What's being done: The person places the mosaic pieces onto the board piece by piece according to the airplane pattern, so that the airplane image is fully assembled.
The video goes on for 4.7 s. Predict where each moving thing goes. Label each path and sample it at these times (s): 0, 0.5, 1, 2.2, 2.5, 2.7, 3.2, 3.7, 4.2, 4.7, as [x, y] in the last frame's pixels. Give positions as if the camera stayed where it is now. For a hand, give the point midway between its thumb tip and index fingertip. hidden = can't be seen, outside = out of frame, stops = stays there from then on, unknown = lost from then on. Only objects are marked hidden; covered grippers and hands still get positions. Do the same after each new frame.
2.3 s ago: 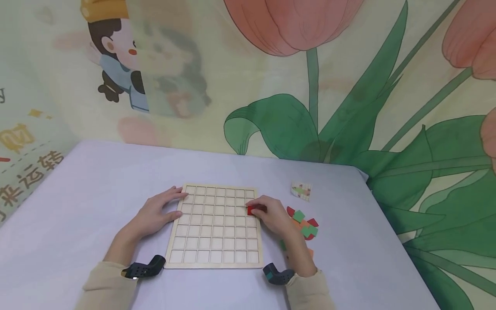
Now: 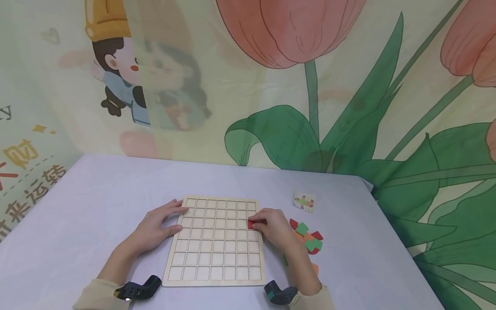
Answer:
orange square mosaic piece: hidden hidden hidden [276, 229] [277, 227] [276, 226] [271, 223] [257, 226] [253, 232] [253, 233]
right hand: [248, 224] [249, 224] [251, 225] [273, 230] [272, 229] [271, 230] [266, 224] [255, 227] [251, 231] [251, 233]

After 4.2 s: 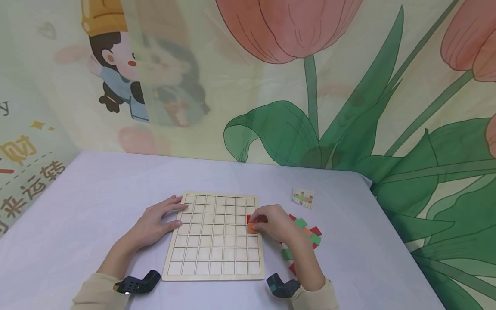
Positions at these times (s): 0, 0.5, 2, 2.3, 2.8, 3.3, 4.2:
right hand: [249, 228] [250, 229] [264, 225] [293, 226] [305, 230] [304, 230] [288, 220]

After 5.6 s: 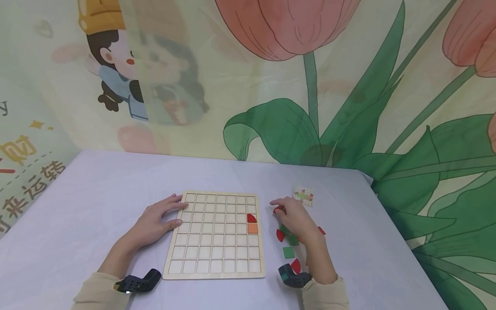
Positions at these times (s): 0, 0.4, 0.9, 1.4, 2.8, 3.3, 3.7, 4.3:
red quarter-circle mosaic piece: [277, 210] [275, 213] [264, 223] [254, 236] stops
right hand: [271, 210] [270, 212] [263, 223] [255, 234] [253, 239] [253, 239] [257, 230] [258, 226]

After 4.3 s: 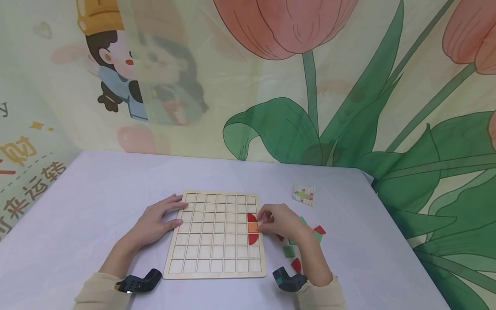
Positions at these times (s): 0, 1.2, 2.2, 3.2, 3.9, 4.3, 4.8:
orange square mosaic piece: hidden [295, 228] [295, 228] [295, 228] [295, 226] [293, 222] [262, 219]
right hand: [258, 226] [313, 224] [299, 224] [300, 219] [293, 228] [290, 224] [261, 220]

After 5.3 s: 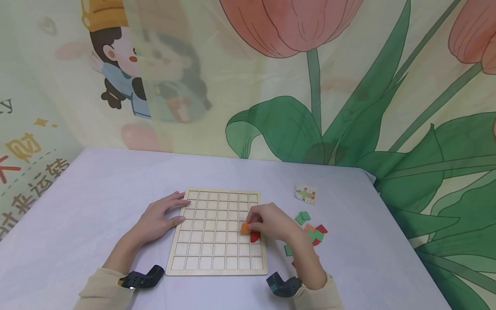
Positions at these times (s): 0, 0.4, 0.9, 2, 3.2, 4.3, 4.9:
right hand: [246, 228] [245, 232] [245, 228] [244, 230] [245, 235] [278, 187] [309, 205]

